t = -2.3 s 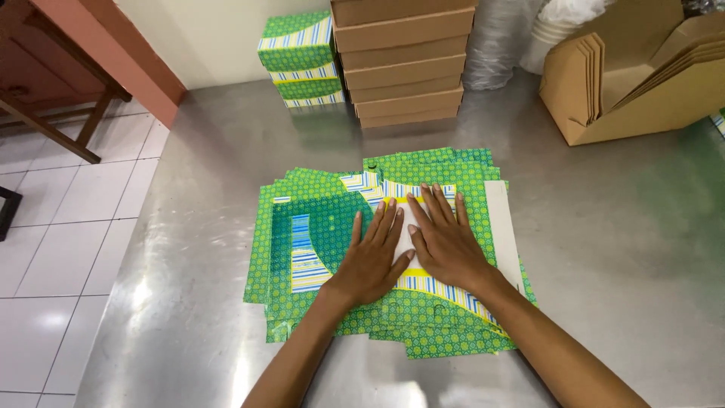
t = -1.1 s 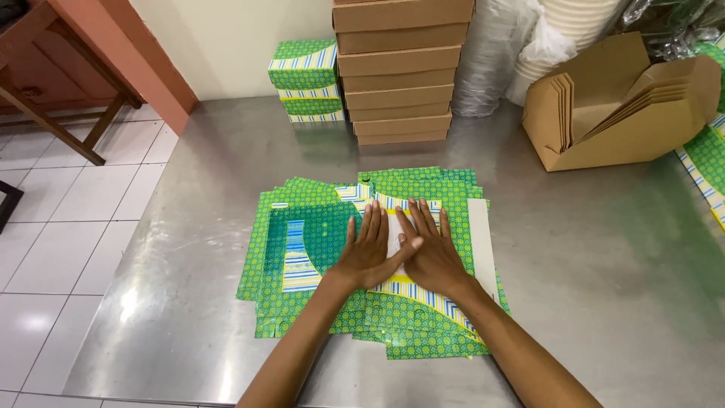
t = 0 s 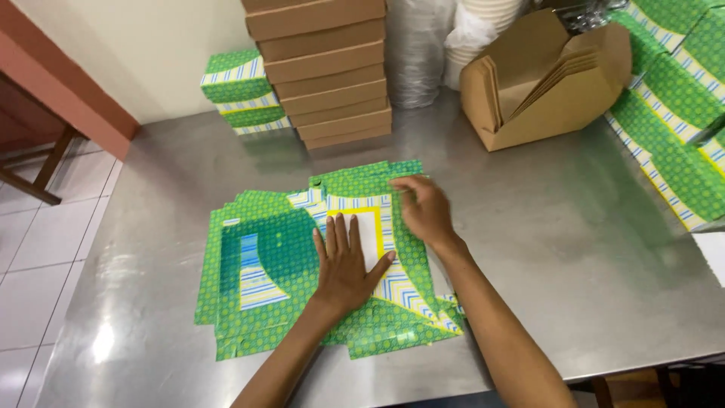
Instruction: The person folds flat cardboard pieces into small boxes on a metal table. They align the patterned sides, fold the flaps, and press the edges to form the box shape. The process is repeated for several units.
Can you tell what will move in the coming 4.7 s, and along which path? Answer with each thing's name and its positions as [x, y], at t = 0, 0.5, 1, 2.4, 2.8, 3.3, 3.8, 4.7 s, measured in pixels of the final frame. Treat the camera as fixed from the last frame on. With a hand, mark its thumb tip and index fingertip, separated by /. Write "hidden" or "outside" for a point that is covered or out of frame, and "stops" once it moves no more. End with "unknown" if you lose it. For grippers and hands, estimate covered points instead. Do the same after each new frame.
green patterned cardboard box blank: [383, 263] [385, 254] [377, 248] [322, 248] [317, 249] stops
left hand: [396, 253]/[354, 221] [426, 232]/[393, 189] [330, 218]/[332, 201] [371, 284]/[376, 251] [368, 282]/[376, 250] [314, 230]/[300, 189] [356, 257]/[352, 218] [357, 254]/[346, 217]
right hand: [405, 189]/[389, 183] [433, 190]/[429, 186] [430, 196]/[445, 199] [374, 191]/[364, 205] [351, 217]/[349, 220] [353, 231]/[349, 226] [355, 239]/[355, 219] [367, 294]/[378, 246]

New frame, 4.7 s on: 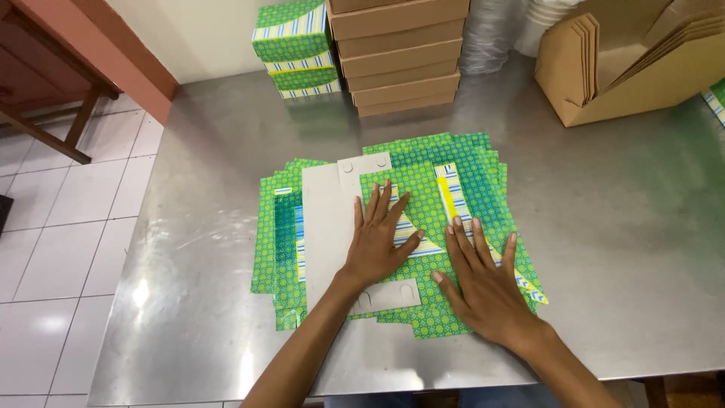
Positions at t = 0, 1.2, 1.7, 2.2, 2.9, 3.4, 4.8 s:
green patterned cardboard box blank: [378, 230] [376, 231] [377, 230] [377, 226] [387, 224] [419, 209] [408, 227]
left hand: [423, 233]/[409, 193] [425, 232]/[408, 195] [424, 232]/[375, 186] [418, 212]/[372, 158] [401, 205]/[441, 198] [372, 196]/[407, 186] [344, 191]/[335, 167]
right hand: [436, 276]/[448, 225] [420, 204]/[427, 171] [437, 274]/[438, 224] [421, 206]/[421, 175] [452, 201]/[431, 167] [494, 173]/[508, 180] [459, 197]/[463, 187]

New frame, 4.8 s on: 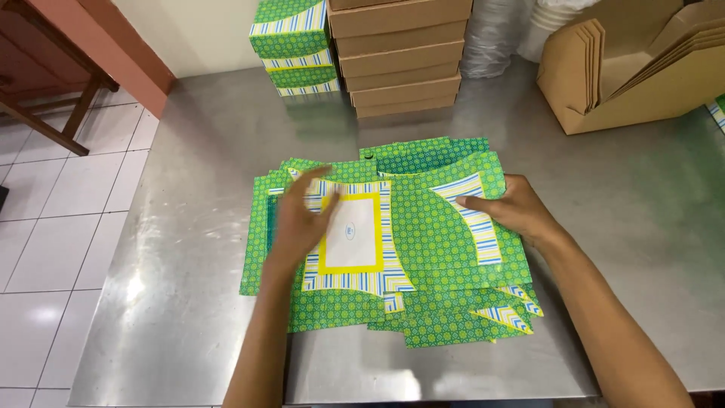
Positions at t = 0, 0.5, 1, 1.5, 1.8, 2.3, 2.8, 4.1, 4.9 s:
green patterned cardboard box blank: [402, 232] [409, 226] [376, 236] [374, 238] [372, 241] [372, 240] [370, 240] [361, 237] [354, 239]
left hand: [338, 193]/[330, 168] [434, 290]/[428, 222] [368, 203]/[362, 159] [411, 230]/[410, 201] [414, 231]/[411, 201] [411, 237]/[409, 197] [415, 236]/[412, 203] [394, 228]/[395, 191] [390, 224]/[394, 195]
right hand: [455, 205]/[461, 194] [493, 157]/[483, 158] [427, 229]/[418, 198] [417, 235]/[412, 192] [417, 238]/[418, 201] [429, 317]/[434, 262] [423, 261]/[420, 222] [390, 297]/[403, 246] [407, 239]/[410, 198]

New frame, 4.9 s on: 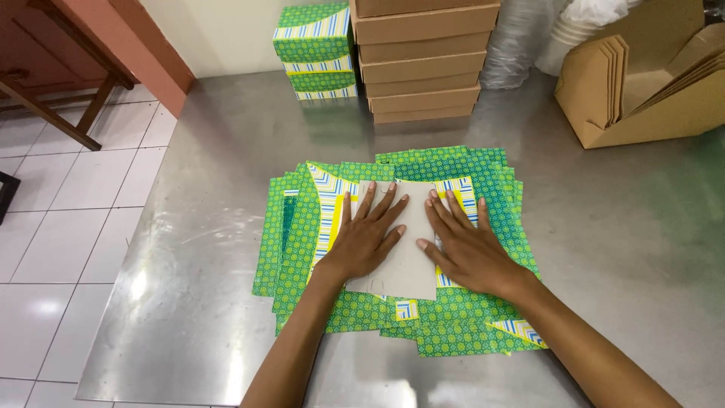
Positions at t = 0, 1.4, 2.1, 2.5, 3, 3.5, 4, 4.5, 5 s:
green patterned cardboard box blank: [368, 244] [369, 242] [379, 241] [404, 237] [455, 186] [474, 148] [474, 168] [460, 179] [449, 200]
left hand: [405, 230]/[410, 200] [388, 206]/[367, 171] [379, 184]/[431, 212] [387, 195]/[427, 214] [341, 191]/[373, 201] [305, 203]/[346, 180] [381, 225]/[389, 180] [430, 259]/[377, 172] [363, 180]/[385, 186]
right hand: [422, 245]/[426, 205] [407, 262]/[416, 219] [436, 245]/[422, 184] [463, 228]/[476, 208] [557, 152]/[573, 174] [578, 141]/[590, 145] [555, 148]/[566, 172] [515, 169]/[517, 163] [514, 170]/[508, 166]

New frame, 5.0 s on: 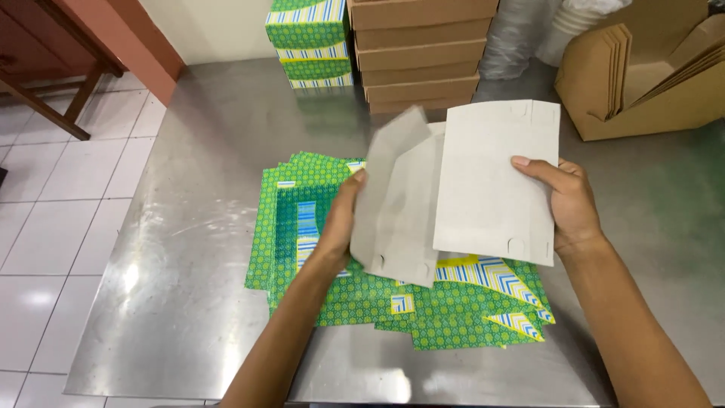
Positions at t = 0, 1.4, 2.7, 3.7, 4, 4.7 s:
green patterned cardboard box blank: [447, 193] [465, 202] [457, 191] [470, 184] stops
left hand: [360, 172]/[382, 178] [358, 199]/[360, 163] [374, 186]/[372, 188] [407, 217]/[418, 213] stops
right hand: [515, 163]/[509, 159] [419, 239]/[415, 203] [425, 239]/[413, 235] [419, 233]/[416, 235] stops

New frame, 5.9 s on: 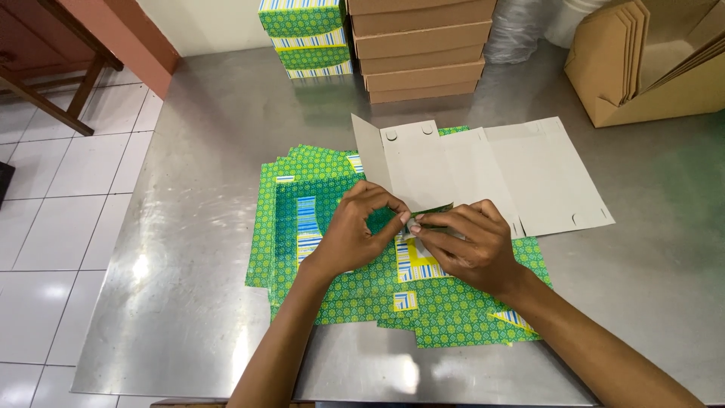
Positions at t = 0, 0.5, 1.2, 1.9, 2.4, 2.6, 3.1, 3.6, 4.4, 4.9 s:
right hand: [422, 227]/[417, 235] [422, 229]/[413, 234] [421, 228]/[415, 230] [423, 228]/[419, 231] [425, 226]/[423, 230] [423, 227]/[427, 237] [426, 227]/[431, 244] [421, 230]/[425, 242] [428, 226]/[428, 236] [420, 231]/[419, 240]

